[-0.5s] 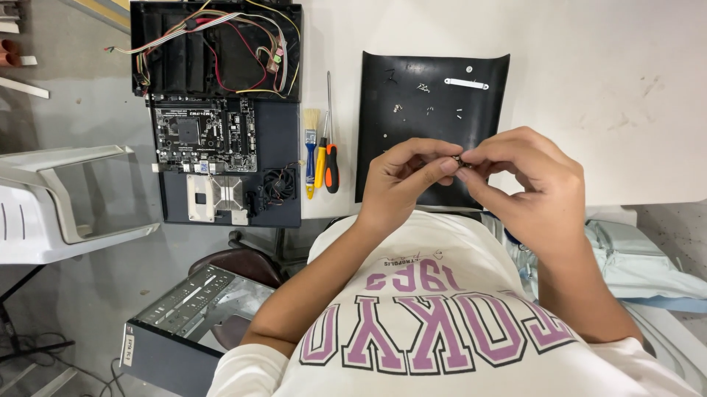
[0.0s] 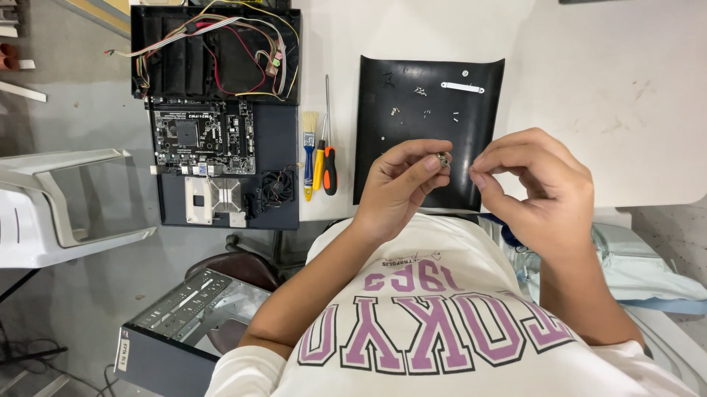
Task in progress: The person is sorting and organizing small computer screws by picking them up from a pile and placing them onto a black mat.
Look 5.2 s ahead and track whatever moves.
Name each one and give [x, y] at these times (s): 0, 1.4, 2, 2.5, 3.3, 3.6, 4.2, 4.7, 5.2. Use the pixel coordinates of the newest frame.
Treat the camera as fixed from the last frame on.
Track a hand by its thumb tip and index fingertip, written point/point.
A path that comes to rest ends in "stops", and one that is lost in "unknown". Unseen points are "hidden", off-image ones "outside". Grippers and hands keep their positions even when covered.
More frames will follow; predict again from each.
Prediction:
small round-headed metal screw: [444, 159] [474, 161] hidden hidden hidden hidden hidden hidden hidden
left hand: [435, 163]/[446, 147] [464, 163]/[468, 152] [427, 171]/[426, 164] [414, 184]/[418, 169] [378, 145]/[379, 139] [373, 146]/[376, 143] [377, 156]/[379, 151] [381, 157]/[380, 156] [413, 159]/[405, 147]
right hand: [473, 171]/[480, 168] [491, 167]/[558, 105] [432, 175]/[429, 166] [428, 183]/[426, 178] [404, 141]/[405, 133] [398, 136]/[398, 132] [395, 157]/[391, 150] [390, 163]/[392, 158] [435, 158]/[427, 159]

